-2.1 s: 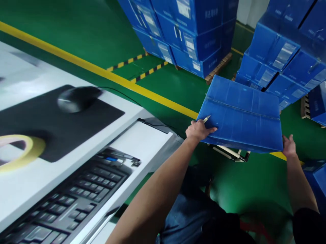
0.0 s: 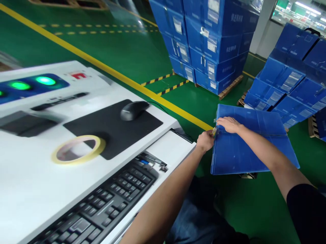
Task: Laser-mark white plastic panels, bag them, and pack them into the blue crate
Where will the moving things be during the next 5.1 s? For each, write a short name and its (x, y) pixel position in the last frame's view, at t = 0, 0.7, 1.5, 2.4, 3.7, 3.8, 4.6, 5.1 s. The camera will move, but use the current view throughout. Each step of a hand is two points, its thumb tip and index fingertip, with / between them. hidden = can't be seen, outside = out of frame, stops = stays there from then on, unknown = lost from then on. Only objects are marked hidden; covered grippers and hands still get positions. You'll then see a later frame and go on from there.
blue plastic crate with flaps: (253, 140) (255, 142) (254, 143) (248, 142) (253, 143) (255, 145) (243, 140) (241, 141)
utility knife: (213, 132) (214, 133) (231, 146) hidden (295, 154) (276, 155) (232, 155) (260, 142)
left hand: (217, 133)/(214, 135) (217, 134)/(214, 135) (232, 153)/(227, 153) (226, 163)/(220, 153) (235, 162)/(231, 154) (250, 165)/(246, 156) (233, 162)/(229, 162) (259, 145)/(256, 142)

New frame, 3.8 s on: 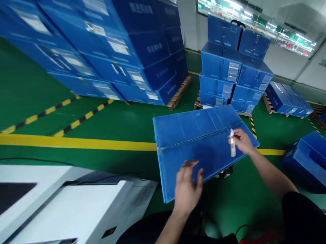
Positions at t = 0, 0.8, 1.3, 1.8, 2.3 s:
blue plastic crate with flaps: (203, 146) (201, 143) (197, 146) (198, 140) (200, 141)
utility knife: (233, 144) (183, 169) (215, 139) (236, 125) (239, 123)
left hand: (201, 170)/(197, 162) (185, 176)/(182, 177) (213, 143)/(211, 141) (233, 127)/(234, 125) (234, 124)/(237, 122)
right hand: (230, 138)/(231, 134) (250, 130)/(253, 131) (248, 129)/(250, 133) stops

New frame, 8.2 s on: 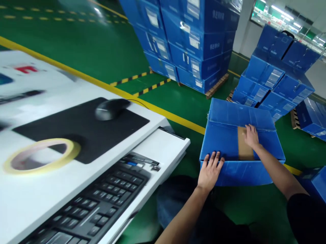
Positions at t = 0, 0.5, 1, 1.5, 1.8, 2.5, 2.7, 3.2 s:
blue plastic crate with flaps: (242, 142) (242, 143) (243, 130) (239, 138) (238, 135) (238, 134) (238, 134) (244, 139)
left hand: (219, 167)/(223, 158) (212, 174)/(226, 156) (212, 170)/(224, 155) (212, 168)/(224, 153) (213, 168)/(224, 153) (214, 169)/(225, 154) (214, 171)/(226, 154) (215, 173)/(228, 154)
right hand: (244, 134)/(245, 126) (253, 104)/(253, 103) (247, 76)/(251, 82) (228, 98)/(230, 100) unknown

